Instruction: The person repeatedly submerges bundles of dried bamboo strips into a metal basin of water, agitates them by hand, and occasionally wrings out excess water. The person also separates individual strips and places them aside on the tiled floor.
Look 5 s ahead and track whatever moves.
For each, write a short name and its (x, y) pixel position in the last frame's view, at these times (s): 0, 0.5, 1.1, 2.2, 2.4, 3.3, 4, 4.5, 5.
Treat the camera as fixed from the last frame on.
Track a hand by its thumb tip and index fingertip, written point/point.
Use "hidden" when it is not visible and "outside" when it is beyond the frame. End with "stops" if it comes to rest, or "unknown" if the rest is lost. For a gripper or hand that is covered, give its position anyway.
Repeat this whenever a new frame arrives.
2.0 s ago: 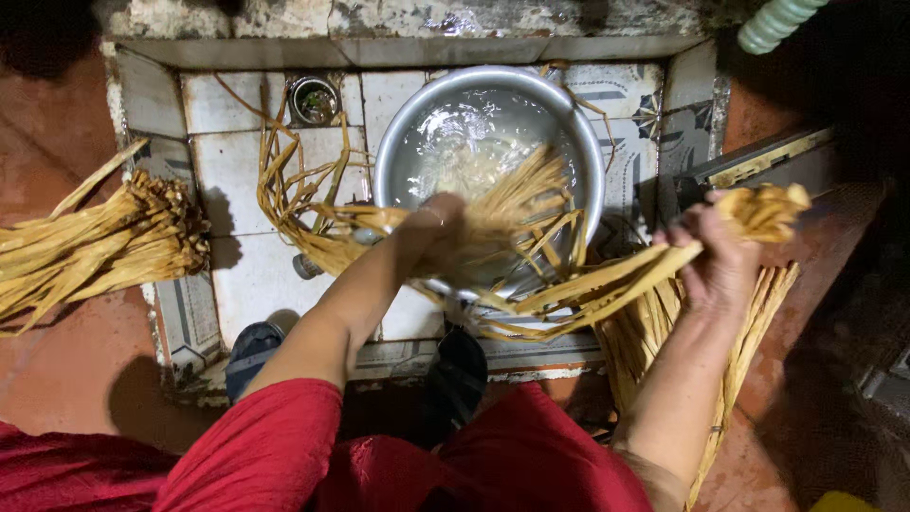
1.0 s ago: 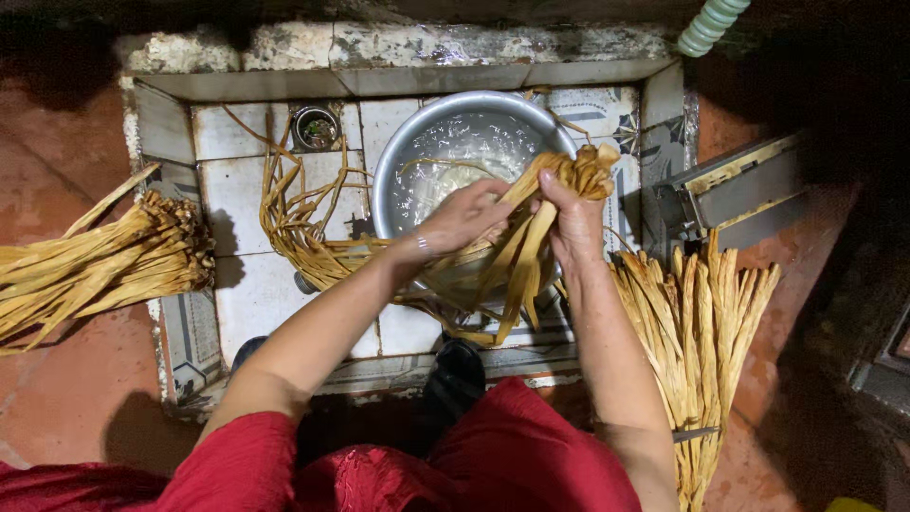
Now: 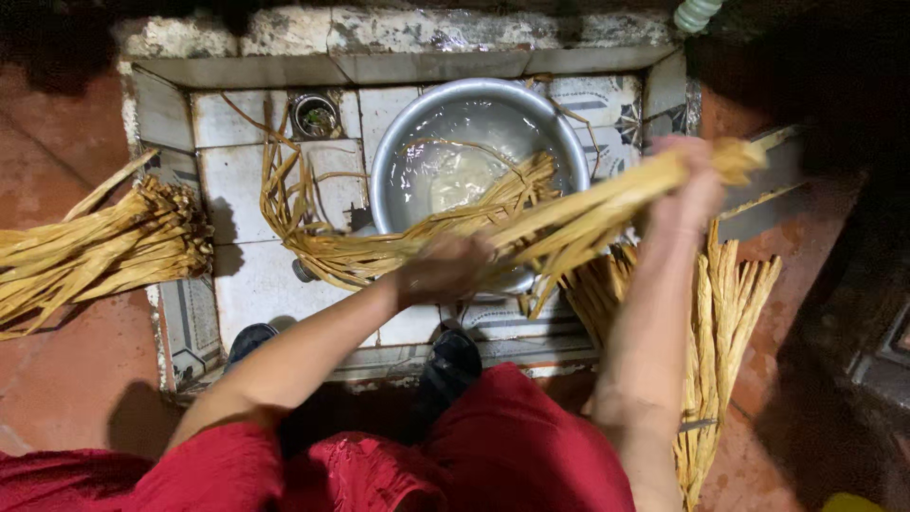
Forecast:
first bundle of wet bamboo strips: (583, 220) (600, 216) (691, 191) (487, 148) (468, 169) (443, 117) outside outside outside
left hand: (480, 259)/(477, 261) (350, 256)/(351, 249) (575, 273)/(588, 234) (439, 208)/(434, 191) (447, 215)/(447, 200) (283, 110)/(282, 94) (407, 96)/(407, 73) (34, 15)/outside outside
right hand: (700, 147)/(695, 138) (864, 161)/(846, 152) outside (471, 206)/(486, 164) (457, 206)/(461, 165) (589, 92)/(564, 90) unknown

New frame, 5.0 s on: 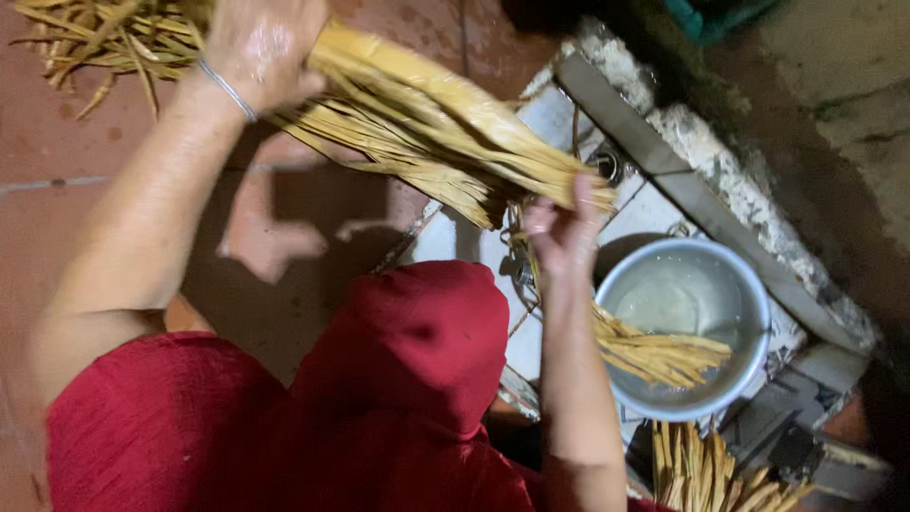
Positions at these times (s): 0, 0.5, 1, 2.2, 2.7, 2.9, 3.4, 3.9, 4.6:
first bundle of wet bamboo strips: (412, 107) (365, 135) (371, 134) (504, 221) stops
second bundle of wet bamboo strips: (619, 341) (619, 341) (619, 341) (598, 352) (618, 356) (630, 357) (646, 364) (676, 381) (660, 374)
left hand: (320, 76)/(315, 18) (466, 201)/(497, 160) (459, 198)/(480, 157) (606, 366)/(606, 352) (615, 327)/(616, 322) (615, 342)/(612, 339) (611, 346)/(605, 345) (710, 366)/(705, 356) (689, 400)/(679, 398)
right hand: (583, 175)/(555, 176) (568, 215)/(539, 230) (534, 195)/(548, 179) (706, 412)/(705, 401) (692, 371)/(663, 360) (699, 357)/(668, 333) (717, 363)/(712, 357) (729, 375)/(725, 364) (756, 403)/(752, 393)

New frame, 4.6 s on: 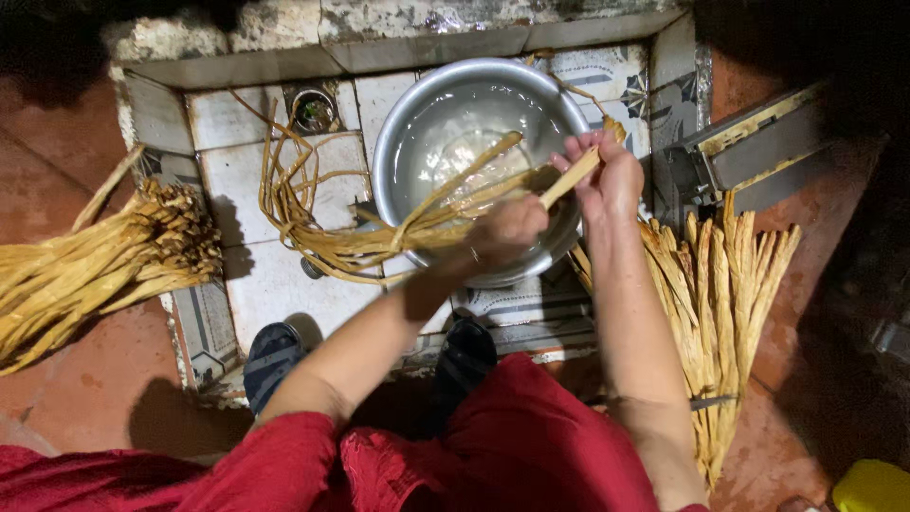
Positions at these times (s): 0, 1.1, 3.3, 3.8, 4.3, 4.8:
second bundle of wet bamboo strips: (476, 213) (478, 207) (540, 144) (518, 133) (522, 183) (503, 214)
left hand: (543, 204)/(540, 209) (403, 190)/(417, 173) (401, 203)/(410, 181) (481, 211)/(475, 203) (439, 186)/(448, 188) (537, 149)/(536, 169)
right hand: (600, 144)/(586, 139) (640, 140)/(627, 132) unknown

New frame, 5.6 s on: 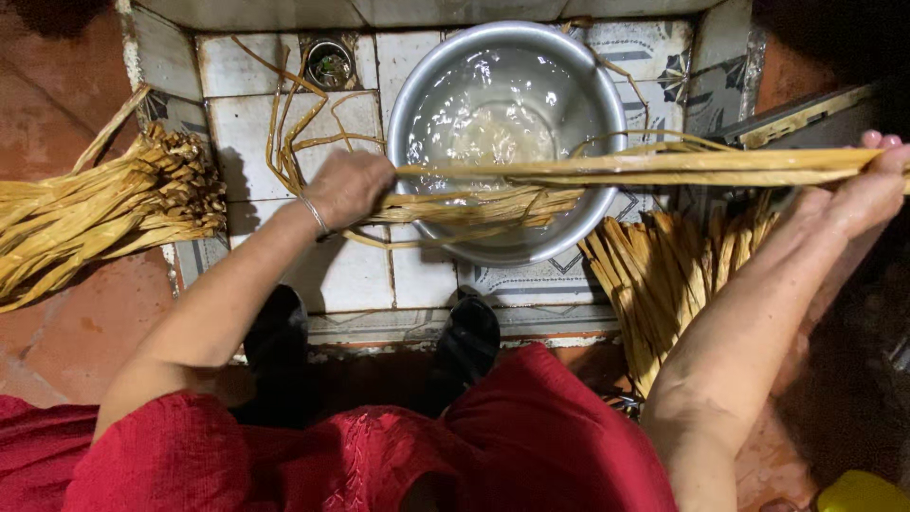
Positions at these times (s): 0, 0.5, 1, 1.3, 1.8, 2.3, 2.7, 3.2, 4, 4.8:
second bundle of wet bamboo strips: (597, 171) (539, 139) (560, 160) (525, 179) (512, 181) (571, 162) (603, 151) (605, 117) (569, 132) (508, 166)
left hand: (388, 179)/(389, 177) (472, 205)/(479, 183) (429, 155)/(431, 158) (490, 160)/(497, 168) (564, 147)/(563, 146) (512, 205)/(500, 215) (446, 187)/(438, 202) (322, 115)/(323, 92) (422, 203)/(404, 192) (555, 133)/(555, 123)
right hand: outside (685, 102)/(676, 91) (706, 104)/(715, 96) (603, 101)/(595, 93) (607, 105)/(588, 107) (765, 114)/(745, 113) (875, 122)/(853, 117) outside (752, 109)/(751, 101) (581, 107)/(564, 108)

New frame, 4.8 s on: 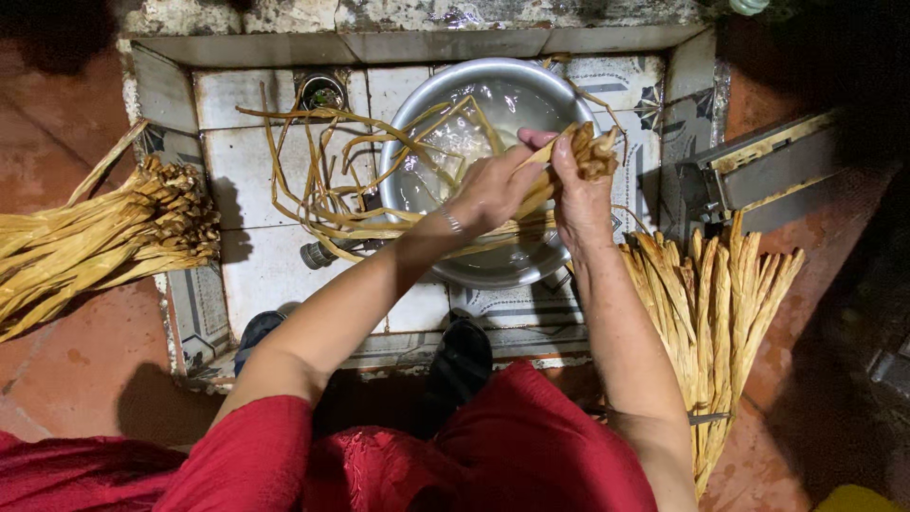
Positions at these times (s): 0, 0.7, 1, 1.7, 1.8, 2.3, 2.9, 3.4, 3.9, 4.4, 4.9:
second bundle of wet bamboo strips: (498, 192) (596, 179) (599, 175) (539, 175) (550, 169) (519, 203) (497, 215) (497, 217) (497, 226) (505, 227) (565, 193)
left hand: (541, 161)/(540, 152) (451, 232)/(451, 231) (359, 192)/(354, 193) (452, 223)/(450, 221) (422, 218)/(426, 211) (426, 170)/(431, 164) (459, 205)/(469, 197) (460, 219)/(466, 213) (514, 189)/(517, 186) (516, 199)/(512, 181) (465, 237)/(461, 235)
right hand: (564, 138)/(549, 138) (802, 155)/(780, 146) (832, 171)/(809, 159) (662, 135)/(655, 135) (692, 137)/(689, 136) (592, 142)/(587, 140) (569, 145)/(549, 143) (553, 161)/(538, 154) (528, 170)/(520, 154) (536, 169)/(523, 160) (716, 141)/(702, 137)

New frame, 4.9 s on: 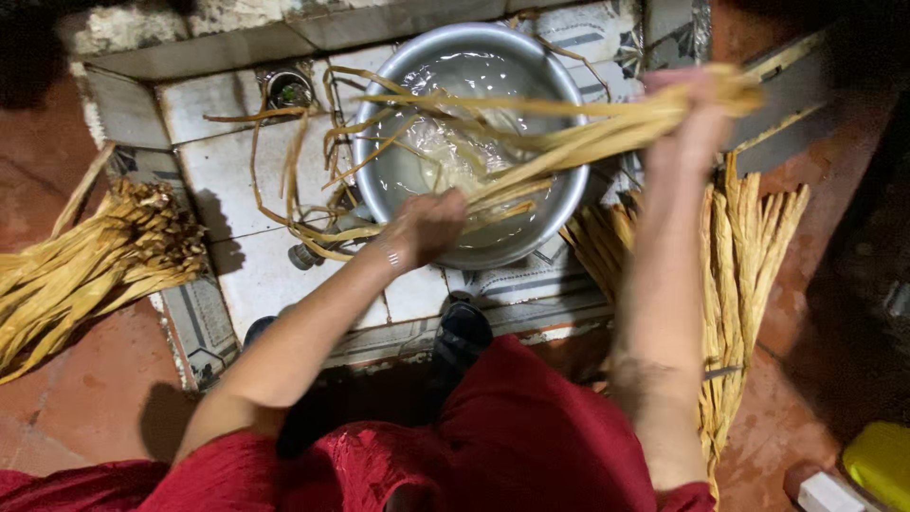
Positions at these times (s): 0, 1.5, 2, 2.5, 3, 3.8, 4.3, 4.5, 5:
second bundle of wet bamboo strips: (547, 154) (524, 128) (478, 154) (478, 172) (481, 161) (599, 147) (628, 156) (608, 175) (447, 85)
left hand: (451, 214)/(447, 212) (353, 160)/(362, 143) (450, 169)/(461, 181) (476, 156)/(490, 151) (544, 130)/(524, 115) (378, 214)/(387, 210) (590, 226)/(601, 78) (585, 204)/(585, 175) (346, 99)/(344, 77)
right hand: (702, 73)/(687, 72) (689, 76)/(705, 64) (540, 92)/(540, 80) (516, 108)/(506, 91) (565, 85)/(582, 69) (889, 95)/(882, 90) (903, 88)/(866, 104) outside/(907, 156) (584, 96)/(597, 90)

